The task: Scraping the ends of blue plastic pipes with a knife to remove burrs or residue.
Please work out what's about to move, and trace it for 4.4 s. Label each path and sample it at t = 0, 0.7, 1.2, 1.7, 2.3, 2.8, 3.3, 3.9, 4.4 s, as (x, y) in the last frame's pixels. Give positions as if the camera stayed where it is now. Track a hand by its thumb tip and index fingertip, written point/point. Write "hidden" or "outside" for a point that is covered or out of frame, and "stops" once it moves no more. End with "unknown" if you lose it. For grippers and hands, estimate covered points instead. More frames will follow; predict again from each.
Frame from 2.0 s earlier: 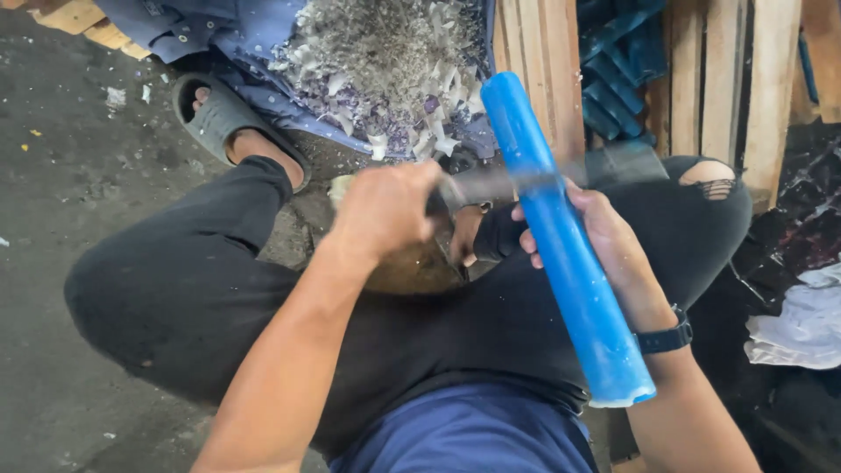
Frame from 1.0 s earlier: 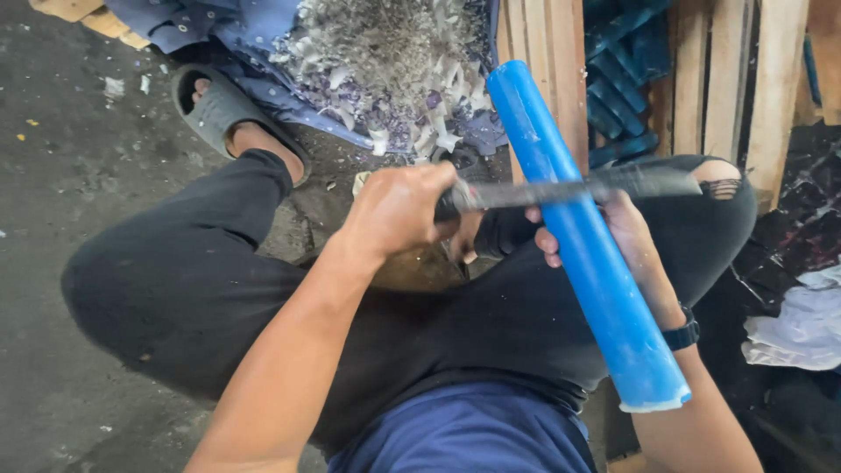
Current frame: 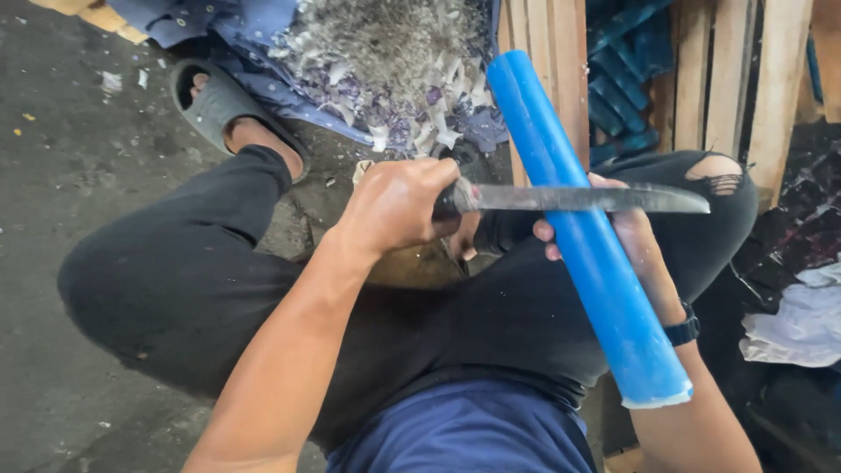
long knife with black handle: (549, 198) (415, 80) (443, 37) outside (566, 173) (532, 165) (541, 177) (569, 255) (542, 179)
wide blue plastic pipe: (576, 217) (588, 208) (718, 129) (832, 67) (617, 253) (579, 250) (571, 245) (566, 246) (566, 240)
left hand: (453, 215)/(438, 185) (394, 138)/(362, 122) (410, 127)/(370, 106) (410, 103)/(365, 84) (478, 204)/(460, 172) (461, 199)/(445, 166) (458, 206)/(449, 166) (466, 252)/(475, 206) (457, 206)/(450, 183)
right hand: (588, 176)/(534, 186) (613, 172)/(547, 175) (728, 138)/(725, 97) outside (622, 209)/(575, 196) (581, 214)/(542, 194) (581, 200)/(537, 192) (565, 197)/(535, 187) (573, 188)/(527, 204)

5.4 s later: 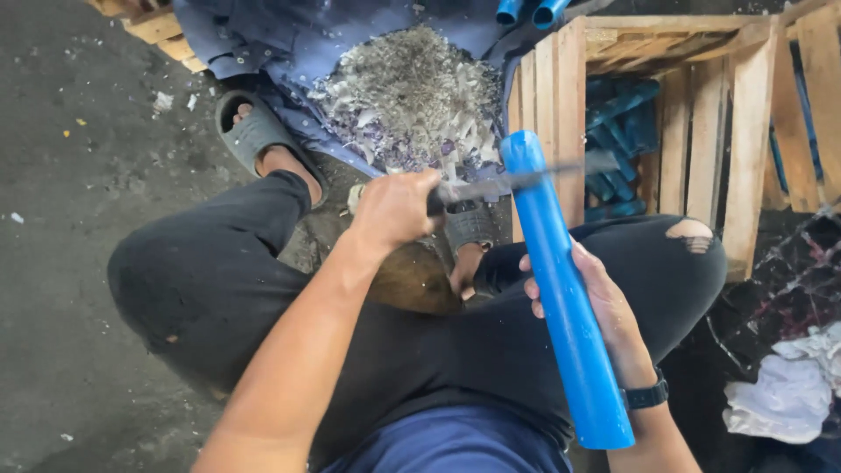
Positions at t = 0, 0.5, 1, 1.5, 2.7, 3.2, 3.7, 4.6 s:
long knife with black handle: (506, 183) (511, 177) (463, 142) (493, 173) (517, 178) (470, 143) (494, 149) (517, 181)
wide blue plastic pipe: (561, 280) (557, 273) (559, 272) (557, 275) (554, 270) (558, 271) (556, 266) (549, 265)
left hand: (436, 215)/(427, 192) (443, 212)/(430, 193) (432, 194)/(414, 178) (449, 212)/(433, 187) (454, 215)/(440, 186) (433, 193)/(413, 175) (445, 197)/(424, 176) (447, 211)/(432, 184)
right hand: (573, 243)/(541, 223) (574, 239)/(541, 224) (573, 239)/(534, 234) (572, 235)/(531, 243) (564, 235)/(529, 248) (569, 241)/(532, 235) (572, 239)/(531, 233) (563, 239)/(535, 222)

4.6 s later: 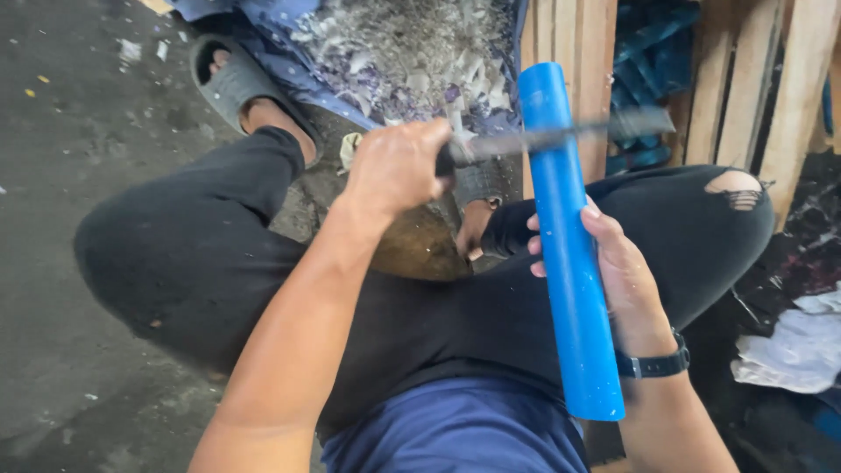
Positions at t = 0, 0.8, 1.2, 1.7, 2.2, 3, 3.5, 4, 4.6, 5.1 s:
long knife with black handle: (532, 139) (516, 123) (526, 139) (530, 147) (536, 148) (536, 155) (527, 138) (513, 117) (508, 123) (534, 157)
left hand: (453, 177)/(435, 146) (442, 171)/(424, 146) (447, 177)/(436, 146) (446, 179)/(434, 148) (450, 180)/(443, 147) (448, 183)/(443, 150) (441, 176)/(439, 145) (440, 173)/(434, 151) (428, 168)/(427, 143) (434, 179)/(443, 153)
right hand: (586, 208)/(552, 187) (578, 211)/(544, 206) (573, 216)/(549, 192) (570, 215)/(549, 184) (573, 220)/(548, 191) (571, 220)/(545, 194) (569, 221)/(548, 192) (577, 216)/(548, 180) (563, 219)/(549, 178) (576, 215)/(534, 196)

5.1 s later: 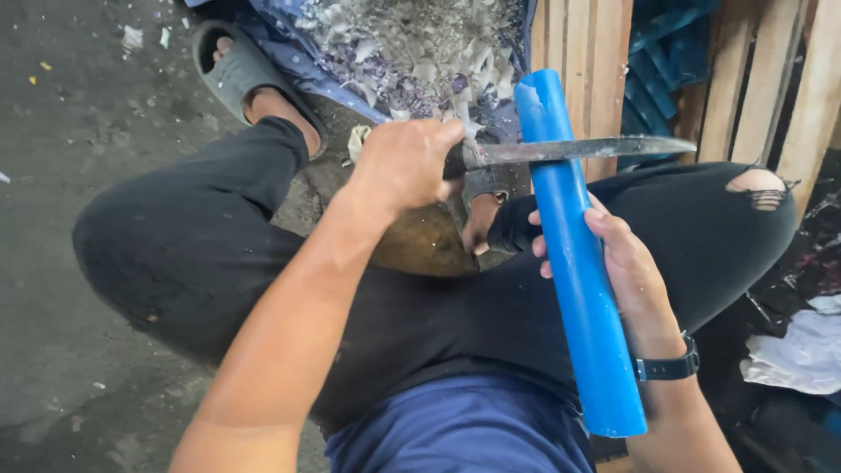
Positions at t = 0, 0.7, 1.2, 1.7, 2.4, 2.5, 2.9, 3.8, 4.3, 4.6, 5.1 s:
long knife with black handle: (545, 151) (515, 100) (518, 103) (535, 137) (524, 108) (546, 141) (517, 103) (532, 106) (549, 144) (534, 115) (502, 100)
left hand: (440, 173)/(450, 146) (434, 163)/(427, 132) (431, 160)/(445, 139) (442, 167)/(435, 140) (435, 154)/(428, 135) (440, 168)/(451, 142) (434, 162)/(438, 132) (448, 157)/(443, 137) (441, 161)/(455, 142) (445, 152)/(444, 133) (447, 155)/(439, 130)
right hand: (589, 212)/(545, 192) (581, 214)/(547, 188) (584, 214)/(545, 188) (582, 210)/(556, 172) (592, 211)/(551, 192) (591, 210)/(551, 191) (599, 205)/(545, 193) (593, 209)/(551, 189) (600, 206)/(549, 192) (602, 197)/(552, 191) (592, 206)/(552, 196)

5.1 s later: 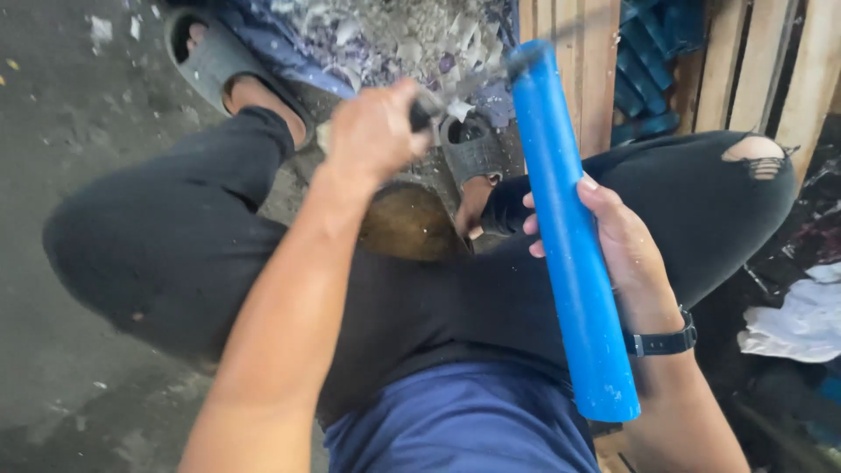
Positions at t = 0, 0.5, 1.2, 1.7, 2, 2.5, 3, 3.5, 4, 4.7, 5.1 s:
long knife with black handle: (486, 78) (532, 118) (518, 108) (520, 106) (494, 84) (497, 77) (507, 114) (526, 97) (506, 75) outside outside
wide blue plastic pipe: (566, 223) (570, 226) (583, 227) (589, 224) (583, 223) (581, 221) (570, 226) (604, 222) (607, 227) outside outside
left hand: (431, 138)/(422, 113) (422, 154)/(440, 127) (430, 155)/(422, 127) (429, 153)/(420, 126) (418, 149)/(416, 121) (418, 143)/(417, 116) (421, 153)/(403, 114) (437, 150)/(425, 120) (430, 142)/(412, 111) (397, 21)/(359, 26) (403, 19)/(358, 17)
right hand: (582, 186)/(541, 177) (580, 181)/(535, 172) (600, 174)/(539, 176) (602, 170)/(543, 167) (599, 172)/(541, 172) (596, 170)/(537, 177) (582, 176)/(533, 170) (615, 166)/(553, 164) (613, 146)/(548, 161) outside outside

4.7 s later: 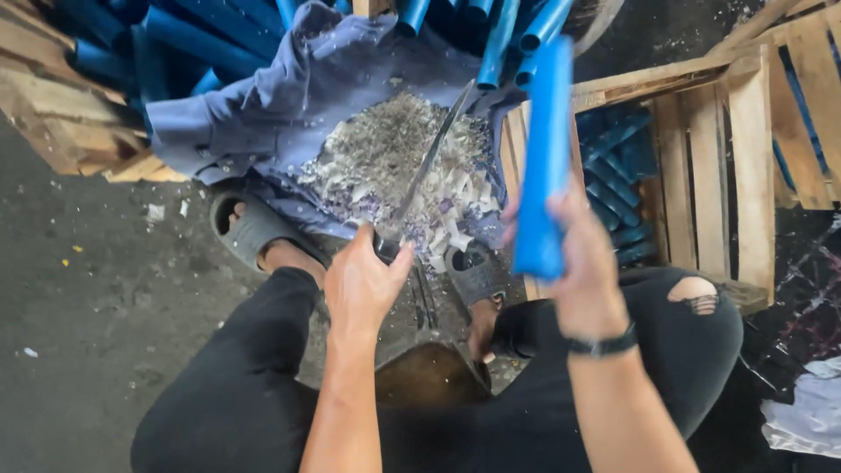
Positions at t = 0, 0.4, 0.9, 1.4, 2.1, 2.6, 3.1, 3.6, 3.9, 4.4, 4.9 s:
long knife with black handle: (427, 164) (430, 167) (448, 204) (408, 203) (468, 166) (472, 206) (481, 233) (486, 252) (602, 353) (620, 364) (597, 348)
wide blue plastic pipe: (547, 155) (557, 49) (557, 49) (557, 49) (557, 49) (557, 49) (557, 49) (557, 49) (557, 49) (557, 49) hidden
narrow blue plastic pipe with white residue: hidden hidden hidden hidden (790, 187) (596, 290) (556, 309) (556, 308) (554, 293) (576, 348) (574, 355)
left hand: (411, 246)/(379, 243) (414, 240)/(376, 231) (431, 251)/(399, 237) (412, 247)/(381, 251) (459, 223)/(421, 222) (480, 258)/(451, 240) (452, 289)/(429, 268) (466, 305)/(447, 279) (511, 360)/(497, 324) (513, 363)/(502, 330) (505, 364)/(500, 327)
right hand: (547, 185)/(530, 175) (640, 41)/(624, 49) (681, 176)/(672, 175) (596, 152)/(573, 155) (817, 165)/(752, 163) (619, 257)/(573, 261) (557, 281)/(532, 290) (553, 281)/(529, 292) (553, 273)/(526, 286) (585, 333)/(555, 290) (588, 342)/(560, 305)

